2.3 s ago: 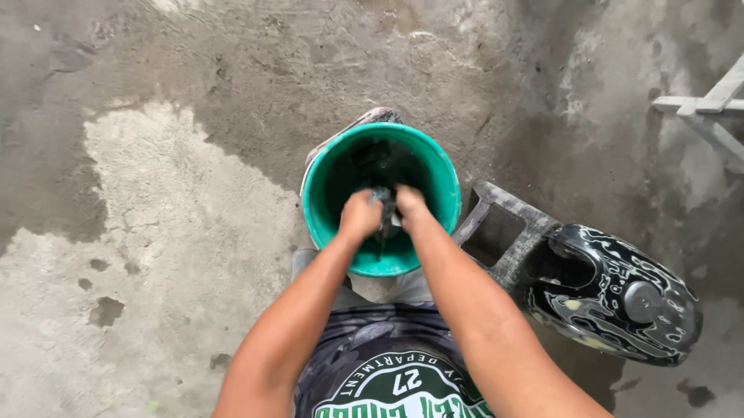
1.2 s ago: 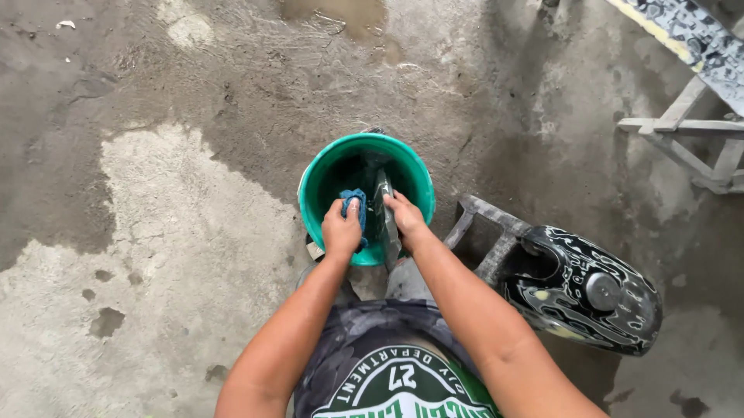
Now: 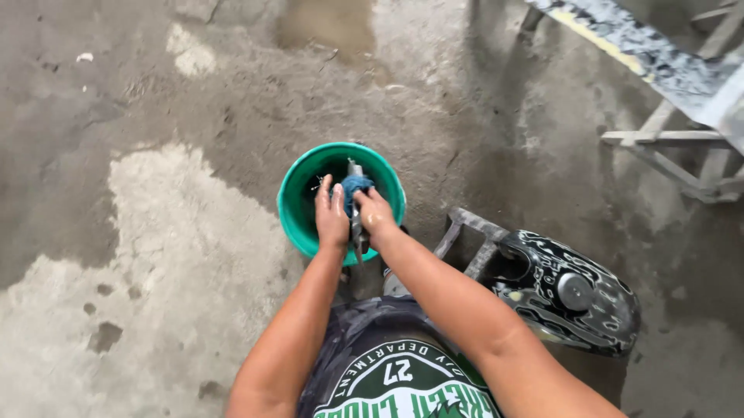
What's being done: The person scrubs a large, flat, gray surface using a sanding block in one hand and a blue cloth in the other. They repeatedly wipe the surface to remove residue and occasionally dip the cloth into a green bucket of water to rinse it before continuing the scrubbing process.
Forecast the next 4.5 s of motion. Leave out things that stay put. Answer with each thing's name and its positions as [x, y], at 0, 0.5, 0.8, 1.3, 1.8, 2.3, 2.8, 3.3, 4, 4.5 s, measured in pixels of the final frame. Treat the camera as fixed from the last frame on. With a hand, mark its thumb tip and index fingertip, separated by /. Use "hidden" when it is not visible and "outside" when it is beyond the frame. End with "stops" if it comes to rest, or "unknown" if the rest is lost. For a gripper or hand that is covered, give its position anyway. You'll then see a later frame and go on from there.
blue cloth: [355, 189] [352, 206] [390, 232] [568, 345] outside outside outside outside outside outside
dark sanding block with yellow sandpaper: [357, 214] [352, 233] [379, 260] [535, 362] outside outside outside outside outside outside
left hand: [339, 188]/[331, 176] [343, 220]/[344, 212] [384, 247]/[380, 245] [555, 352]/[555, 345] outside outside outside outside outside outside
right hand: [358, 194]/[354, 190] [356, 214]/[369, 199] [390, 243]/[400, 227] [564, 357]/[562, 342] outside outside outside outside outside outside

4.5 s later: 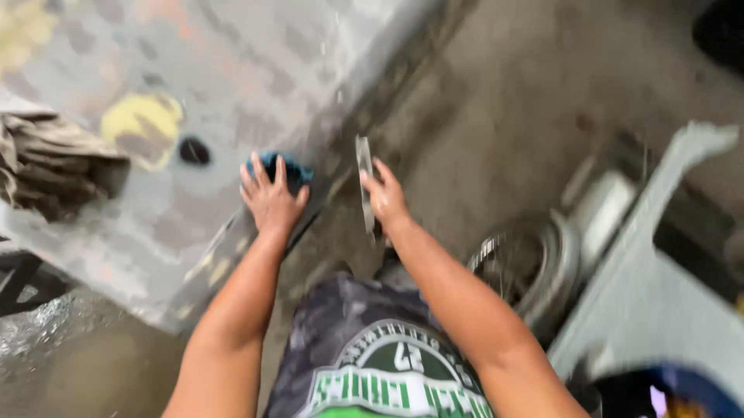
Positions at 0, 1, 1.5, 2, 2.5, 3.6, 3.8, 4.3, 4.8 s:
blue cloth: [280, 174] outside outside outside outside [269, 37] [331, 14] outside outside
dark sanding block with yellow sandpaper: [367, 186] outside outside outside outside outside outside outside outside
left hand: [307, 190]/[279, 158] outside outside outside outside [288, 31]/[264, 30] [353, 16]/[336, 6] outside [275, 1]/outside
right hand: [364, 173]/[373, 160] outside outside outside outside outside outside outside outside

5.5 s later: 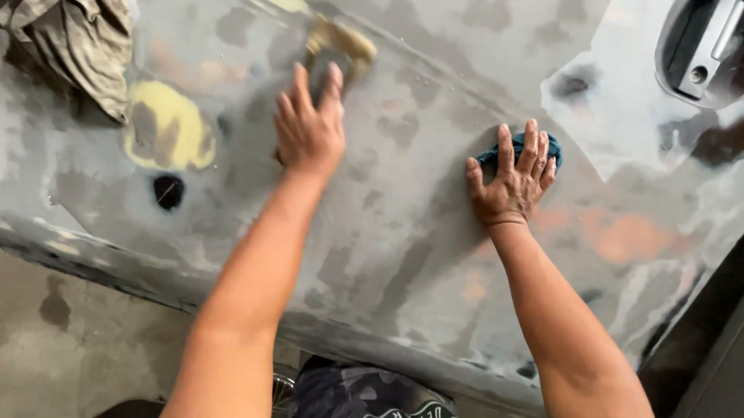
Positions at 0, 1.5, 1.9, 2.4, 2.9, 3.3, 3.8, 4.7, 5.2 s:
blue cloth: [521, 156] [474, 127] [474, 129] [427, 105] stops
dark sanding block with yellow sandpaper: [324, 86] [324, 101] [286, 50] [290, 108] [285, 153] [258, 71] [284, 134] [285, 69] [222, 26]
left hand: [338, 107]/[335, 68] [338, 125]/[330, 83] [298, 59]/[285, 17] [305, 124]/[294, 87] [292, 174]/[281, 140] [270, 81]/[255, 38] [286, 150]/[285, 115] [293, 89]/[285, 46] [237, 31]/outside
right hand: [470, 162]/[501, 127] [418, 142]/[450, 98] [417, 142]/[450, 99] [374, 119]/[400, 72] [375, 121]/[401, 73] [376, 122]/[404, 76] stops

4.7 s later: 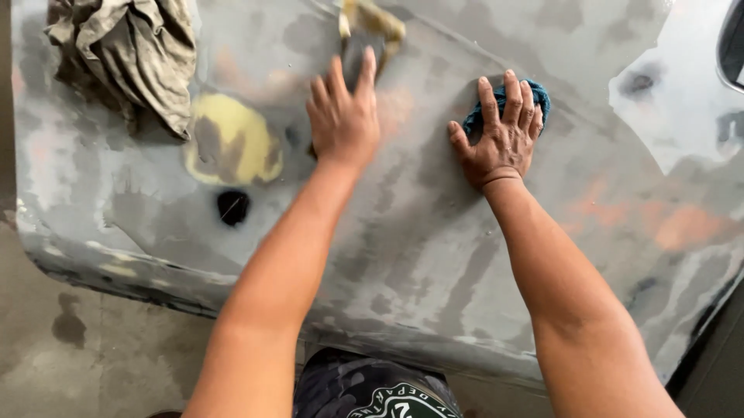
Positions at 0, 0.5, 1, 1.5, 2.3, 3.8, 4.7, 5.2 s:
blue cloth: [509, 110] [510, 109] [509, 109] [514, 100] [565, 128] [492, 249] [461, 397] [424, 403]
dark sanding block with yellow sandpaper: [356, 74] [290, 32] [348, 93] [364, 182] [336, 188] [437, 210] stops
left hand: [370, 95]/[368, 52] [308, 37]/outside [360, 112]/[364, 70] [370, 203]/[378, 169] [348, 206]/[343, 173] [384, 326]/[374, 296] [435, 416]/[429, 405] [375, 405]/[382, 395]
right hand: [453, 126]/[482, 79] [453, 126]/[483, 80] [451, 125]/[482, 78] [481, 97]/[553, 74] [553, 134]/[589, 109] [476, 262]/[487, 234] [498, 395]/[479, 375] [458, 406]/[452, 376]

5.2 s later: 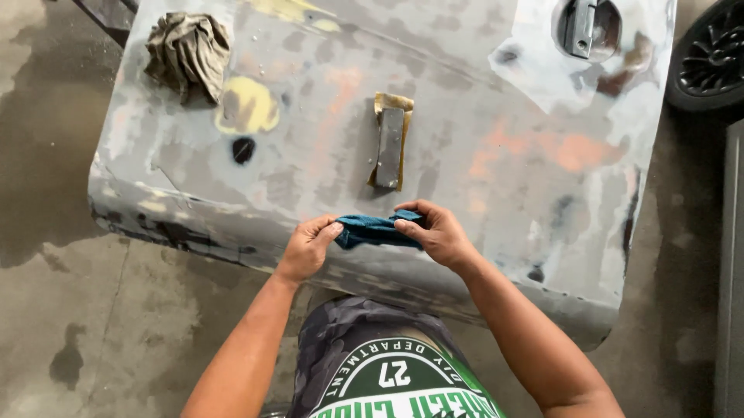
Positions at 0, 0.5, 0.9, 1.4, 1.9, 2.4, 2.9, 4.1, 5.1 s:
blue cloth: [375, 230] [326, 219] [311, 159] [327, 181] [351, 175] [357, 185] [344, 196] [312, 67] [301, 94]
dark sanding block with yellow sandpaper: [391, 143] [391, 143] [391, 143] [391, 143] [391, 143] [391, 143] [391, 143] [471, 115] [371, 88]
left hand: [338, 228]/[344, 227] [299, 217]/[288, 198] [259, 172]/[258, 154] [288, 181]/[272, 181] [280, 158]/[287, 140] [297, 186]/[308, 168] [328, 181]/[331, 176] [341, 71]/[320, 47] [325, 108]/[302, 82]
right hand: [399, 225]/[396, 212] [363, 223]/[360, 202] [371, 178]/[366, 157] [390, 175]/[389, 168] [426, 169]/[421, 160] [415, 197]/[411, 184] [369, 194]/[363, 198] [450, 121]/[464, 94] [362, 98]/[358, 70]

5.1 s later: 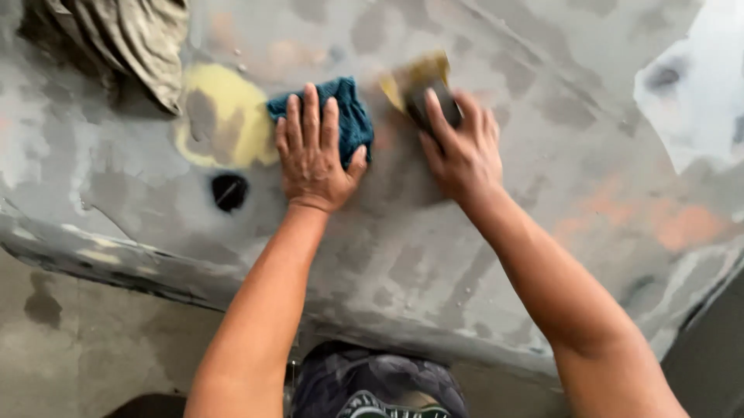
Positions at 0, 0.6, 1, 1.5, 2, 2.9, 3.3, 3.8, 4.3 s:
dark sanding block with yellow sandpaper: [439, 116] [461, 174] [375, 12] [426, 109] [464, 151] [521, 177] [458, 75] [436, 97] [497, 244]
right hand: [425, 138]/[428, 97] [454, 194]/[445, 160] [360, 38]/outside [418, 132]/[407, 95] [457, 176]/[452, 139] [506, 191]/[507, 162] [441, 97]/[434, 51] [410, 115]/[413, 68] [479, 249]/[485, 223]

